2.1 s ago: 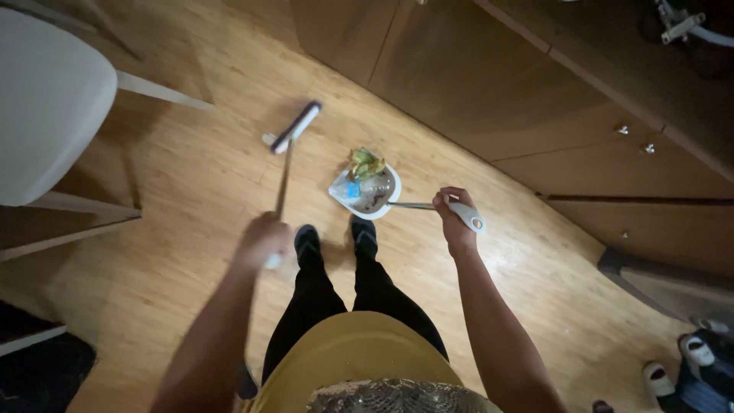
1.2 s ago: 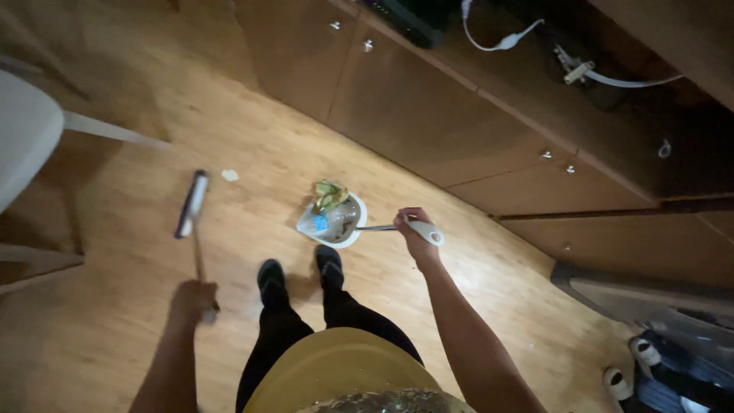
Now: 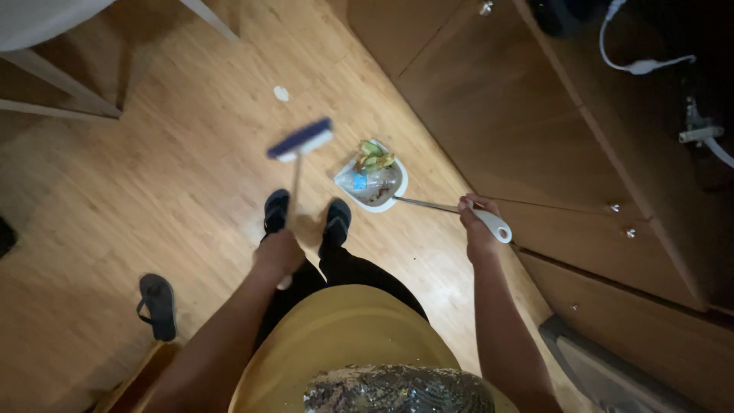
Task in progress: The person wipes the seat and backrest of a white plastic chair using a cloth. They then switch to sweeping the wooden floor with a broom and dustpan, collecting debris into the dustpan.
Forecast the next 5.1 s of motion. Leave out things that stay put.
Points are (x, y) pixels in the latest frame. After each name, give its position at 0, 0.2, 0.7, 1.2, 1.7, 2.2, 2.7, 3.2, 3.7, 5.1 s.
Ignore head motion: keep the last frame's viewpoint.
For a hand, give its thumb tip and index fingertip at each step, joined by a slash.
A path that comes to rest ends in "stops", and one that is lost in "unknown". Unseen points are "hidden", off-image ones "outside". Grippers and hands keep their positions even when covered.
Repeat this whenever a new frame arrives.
broom with purple and white head: (297, 172) (321, 190) (312, 180) (188, 201) (209, 212) (100, 339) (112, 329) outside (81, 335) outside
white long-handled dustpan with debris: (376, 181) (382, 183) (379, 185) (347, 178) (285, 190) (207, 227) (164, 280) (123, 296) (112, 294) (58, 346)
left hand: (291, 254)/(285, 253) (283, 243)/(270, 238) (294, 242)/(284, 244) (224, 257)/(214, 255) (226, 290)/(217, 283) (164, 355)/(156, 361) (146, 410)/(145, 398) (134, 411)/outside (161, 375)/(158, 371) (122, 390)/(120, 391)
right hand: (460, 201)/(469, 196) (464, 204)/(473, 198) (464, 201)/(472, 198) (442, 189)/(448, 183) (378, 178)/(384, 169) (296, 215)/(299, 204) (231, 245)/(231, 233) (185, 250)/(185, 239) (157, 238)/(155, 228) (83, 286)/(77, 275)

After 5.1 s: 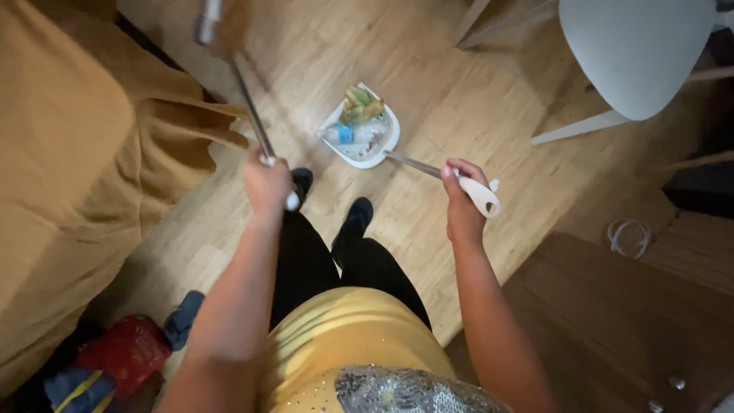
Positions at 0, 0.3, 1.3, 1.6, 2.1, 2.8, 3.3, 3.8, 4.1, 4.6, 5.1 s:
broom with purple and white head: (241, 83) (190, 65) (165, 50) (214, 48) (276, 144) (231, 246) (221, 230) (288, 254) (234, 254) (270, 278) (293, 285)
white long-handled dustpan with debris: (364, 131) (317, 100) (254, 52) (269, 64) (322, 139) (315, 221) (319, 227) (331, 235) (333, 249) (358, 294) (382, 323)
left hand: (279, 161)/(265, 150) (223, 124)/(216, 121) (185, 64)/(174, 69) (225, 87)/(220, 80) (264, 250)/(260, 233) (281, 328)/(272, 313) (246, 302)/(241, 288) (271, 334)/(271, 314) (224, 338)/(221, 315) (268, 358)/(261, 340) (265, 350)/(261, 326)
right hand: (444, 165)/(452, 157) (395, 145)/(402, 136) (357, 104)/(368, 100) (368, 122)/(378, 119) (416, 165)/(423, 164) (402, 225)/(407, 221) (408, 237)/(414, 234) (419, 245)/(425, 245) (422, 272)/(430, 273) (438, 334)/(445, 335) (462, 366)/(468, 369)

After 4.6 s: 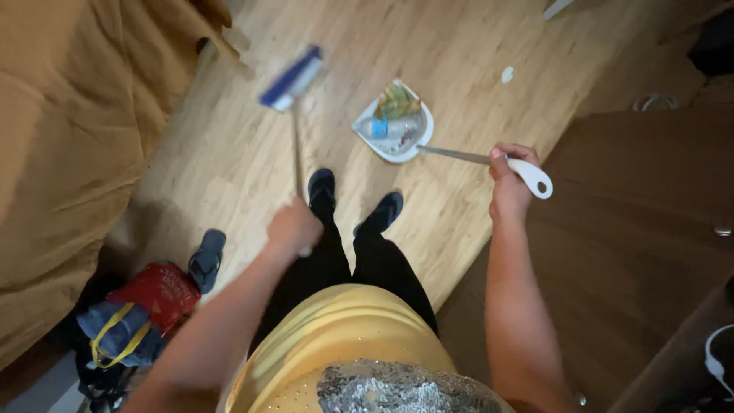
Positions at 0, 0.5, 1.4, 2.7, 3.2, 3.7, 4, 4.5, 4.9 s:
broom with purple and white head: (296, 132) (323, 122) (328, 27) (429, 49) (412, 57) (422, 138) (435, 117) (424, 165) (418, 142)
white long-handled dustpan with debris: (397, 126) (427, 161) (482, 143) (490, 123) (488, 136) (484, 154) (480, 173) (475, 182) (476, 199)
left hand: (308, 218)/(296, 209) (304, 197)/(295, 181) (322, 84)/(317, 82) (377, 114)/(375, 107) (359, 120)/(349, 106) (373, 186)/(364, 174) (381, 174)/(374, 157) (373, 206)/(359, 183) (390, 214)/(375, 198)
right hand: (494, 148)/(503, 146) (522, 189)/(531, 189) (557, 204)/(564, 205) (560, 189)/(568, 192) (556, 195)/(565, 197) (550, 201)/(559, 205) (553, 224)/(561, 227) (546, 231)/(555, 235) (546, 238)/(554, 239)

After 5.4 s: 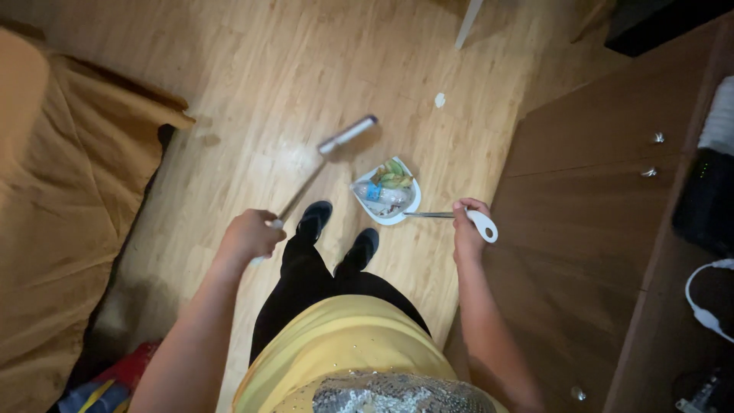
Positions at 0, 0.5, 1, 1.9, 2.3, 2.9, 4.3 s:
broom with purple and white head: (313, 177) (327, 201) (325, 174) (354, 179) (381, 191) (400, 174) (511, 46)
white long-handled dustpan with debris: (390, 195) (387, 199) (391, 205) (412, 218) (420, 223) (439, 242) (508, 144)
left hand: (280, 236)/(273, 222) (299, 247)/(290, 236) (308, 240)/(299, 230) (340, 238)/(336, 236) (321, 232)/(312, 221) (363, 219)/(355, 212) (446, 46)/(439, 43)
right hand: (457, 203)/(463, 200) (455, 203)/(459, 199) (454, 214)/(461, 211) (485, 249)/(492, 246) (487, 264)/(495, 263) (489, 314)/(495, 316) (536, 229)/(538, 237)

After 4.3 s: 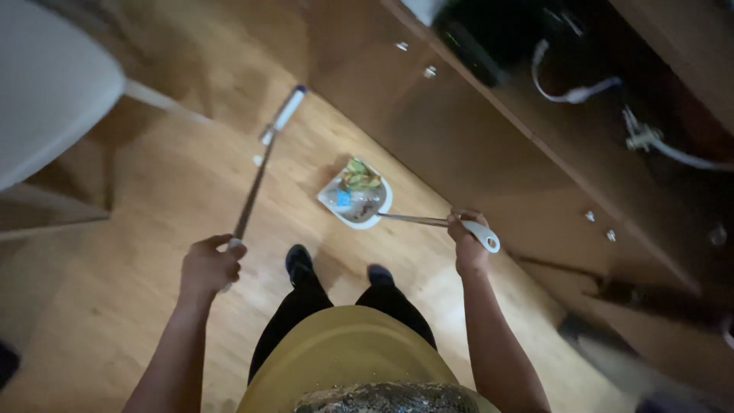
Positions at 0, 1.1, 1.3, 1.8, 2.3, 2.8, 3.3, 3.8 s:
broom with purple and white head: (262, 170) (342, 179) (303, 165) (326, 147) (355, 197) (332, 212) (342, 185) (394, 195)
white long-handled dustpan with debris: (358, 197) (417, 189) (414, 185) (415, 177) (428, 180) (436, 187) stops
left hand: (244, 251)/(234, 243) (321, 243)/(315, 238) (292, 223)/(285, 222) (326, 210)/(324, 214) (336, 276)/(329, 270) (361, 288)/(354, 286) (347, 233)/(343, 237) (379, 263)/(370, 261)
right hand: (450, 215)/(458, 215) (489, 193)/(495, 189) (487, 191)/(495, 187) (494, 184)/(501, 180) (507, 189)/(511, 183) stops

